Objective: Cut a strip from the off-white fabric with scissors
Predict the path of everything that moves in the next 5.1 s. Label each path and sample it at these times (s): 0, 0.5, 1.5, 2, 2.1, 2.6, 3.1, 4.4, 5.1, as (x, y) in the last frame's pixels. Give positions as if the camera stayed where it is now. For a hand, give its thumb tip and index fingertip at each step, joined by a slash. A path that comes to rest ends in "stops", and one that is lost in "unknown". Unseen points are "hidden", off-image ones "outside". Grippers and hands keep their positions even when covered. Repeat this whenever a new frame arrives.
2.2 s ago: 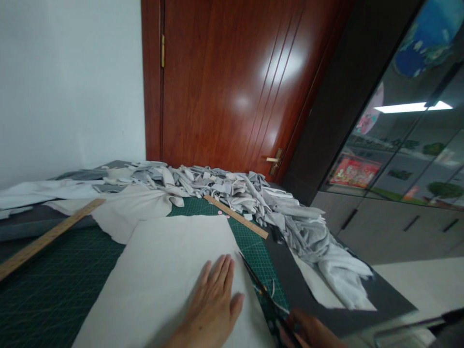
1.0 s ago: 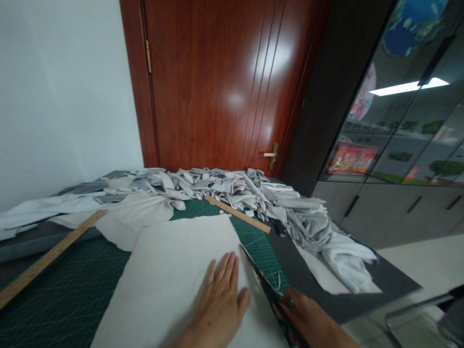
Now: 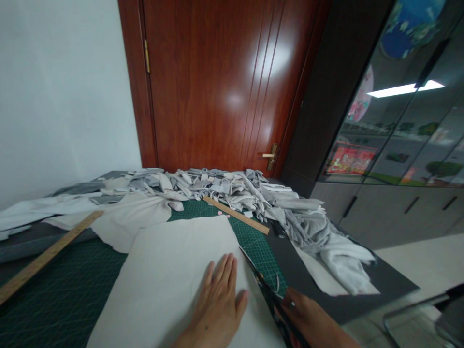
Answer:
black tailor's scissors: (266, 287) (267, 287) (265, 286) (264, 285) (264, 285) (266, 286) (271, 291) (265, 284) (261, 279)
right hand: (276, 301)/(281, 314) (278, 304)/(284, 313) (282, 305)/(283, 310) (280, 306)/(278, 304) (281, 307)/(280, 307) (286, 311)/(282, 305) (289, 314)/(290, 316) (283, 305)/(283, 306) (273, 297)/(271, 300)

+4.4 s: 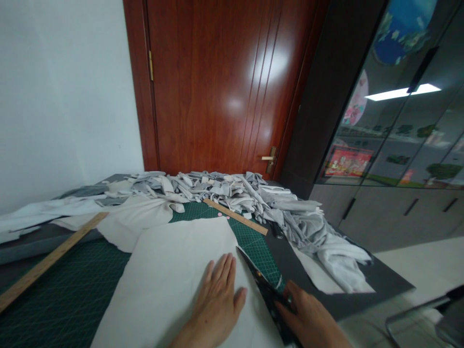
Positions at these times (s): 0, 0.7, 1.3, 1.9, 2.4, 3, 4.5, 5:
left hand: (247, 290)/(237, 261) (247, 290)/(237, 261) (246, 290)/(235, 261) (247, 289)/(236, 260) (247, 291)/(236, 262) (247, 290)/(235, 261) (235, 250)/(231, 235) (235, 250)/(231, 235)
right hand: (281, 303)/(280, 304) (271, 295)/(269, 298) (267, 290)/(269, 302) (265, 293)/(267, 303) (266, 293)/(264, 302) (270, 296)/(268, 304) unknown

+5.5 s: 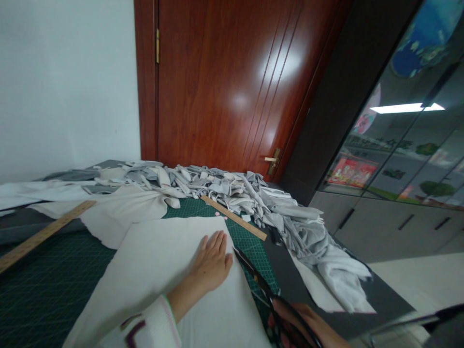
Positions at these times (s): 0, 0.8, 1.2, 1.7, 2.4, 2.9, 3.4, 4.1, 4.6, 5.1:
black tailor's scissors: (265, 288) (256, 281) (254, 281) (255, 281) (254, 282) (253, 282) (253, 281) (251, 278) (248, 274) (247, 273)
right hand: (278, 300)/(273, 327) (258, 283)/(257, 310) (258, 293)/(265, 316) (263, 300)/(262, 306) (264, 303)/(262, 306) (265, 305)/(263, 311) (267, 306)/(265, 310) (261, 299)/(264, 300) (256, 290)/(256, 297) (256, 290)/(256, 297)

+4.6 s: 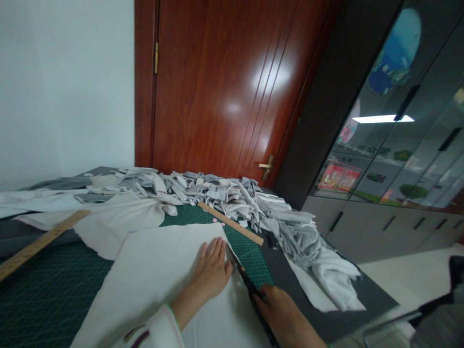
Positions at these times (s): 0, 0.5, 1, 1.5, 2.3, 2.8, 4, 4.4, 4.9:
right hand: (256, 295)/(256, 302) (256, 295)/(256, 303) (257, 296)/(257, 303) (257, 296)/(256, 306) (252, 296)/(259, 306) (250, 294)/(256, 302) (250, 293)/(256, 296) (250, 293)/(258, 295) (245, 285)/(251, 291)

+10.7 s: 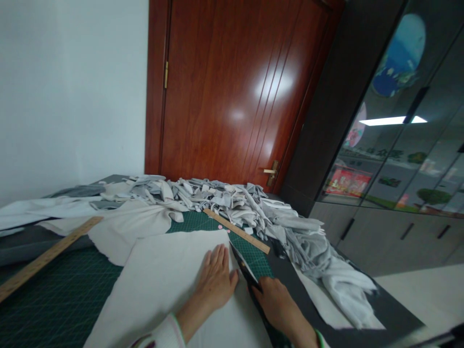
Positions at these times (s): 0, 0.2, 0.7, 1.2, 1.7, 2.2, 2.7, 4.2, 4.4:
black tailor's scissors: (249, 276) (249, 276) (261, 275) (280, 271) (267, 288) (263, 281) (255, 273) (245, 271) (245, 270)
right hand: (256, 286)/(258, 291) (258, 286)/(260, 292) (264, 283)/(268, 292) (281, 277)/(288, 293) (269, 299)/(283, 314) (263, 293)/(271, 298) (258, 284)/(265, 292) (251, 280)/(254, 288) (252, 281)/(254, 288)

